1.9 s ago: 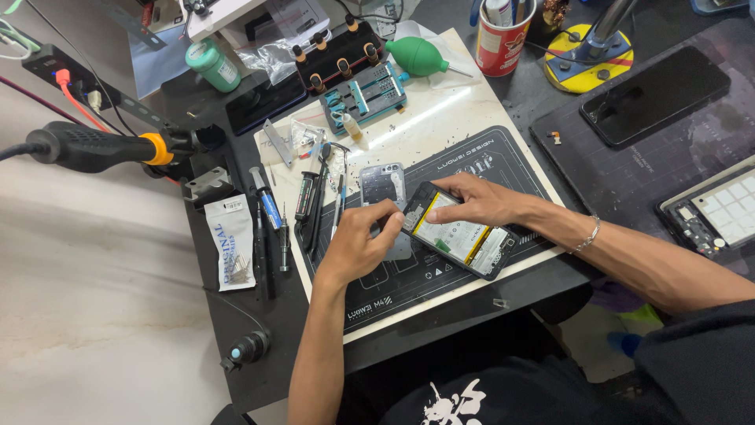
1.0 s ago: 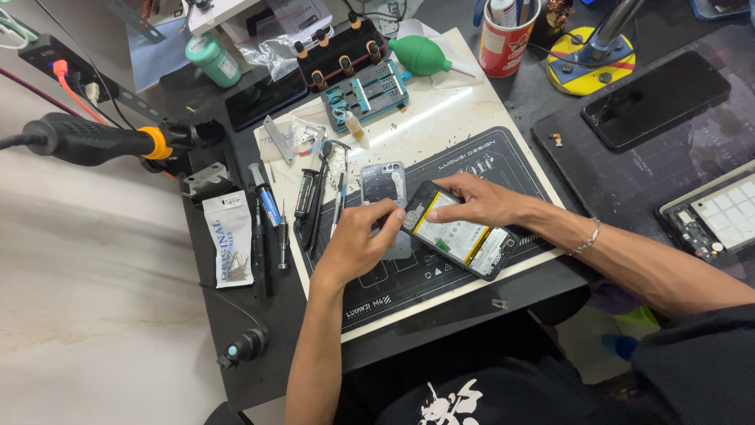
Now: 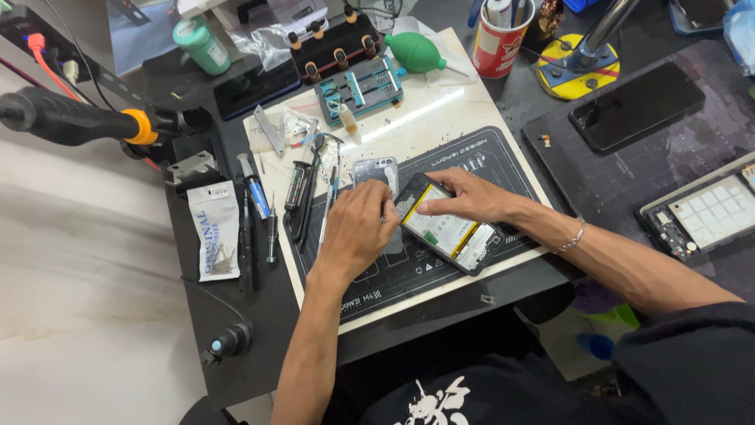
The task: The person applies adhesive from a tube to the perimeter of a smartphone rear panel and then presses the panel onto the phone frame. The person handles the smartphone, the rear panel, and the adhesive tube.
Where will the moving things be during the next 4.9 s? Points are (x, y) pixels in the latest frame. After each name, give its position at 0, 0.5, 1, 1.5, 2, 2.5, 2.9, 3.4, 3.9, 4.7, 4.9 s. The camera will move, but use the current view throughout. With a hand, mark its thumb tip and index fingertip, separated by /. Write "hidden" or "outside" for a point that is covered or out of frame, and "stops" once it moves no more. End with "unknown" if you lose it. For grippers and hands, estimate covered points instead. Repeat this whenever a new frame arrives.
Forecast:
left hand: (388, 204)/(384, 202) (374, 204)/(371, 208) (408, 209)/(393, 206) (404, 234)/(397, 207) (404, 213)/(391, 218) (402, 220)/(390, 222) (400, 227)/(394, 227) (391, 222)/(391, 226) (394, 216)/(387, 225) (389, 213)/(391, 216) (395, 216)/(391, 224)
right hand: (422, 211)/(411, 204) (425, 205)/(414, 198) (425, 207)/(413, 198) (422, 209)/(411, 198) (420, 215)/(408, 204) (427, 182)/(419, 210) (425, 176)/(420, 193) (428, 222)/(413, 207) (422, 225)/(408, 215) (424, 230)/(413, 218) (424, 234)/(413, 222)

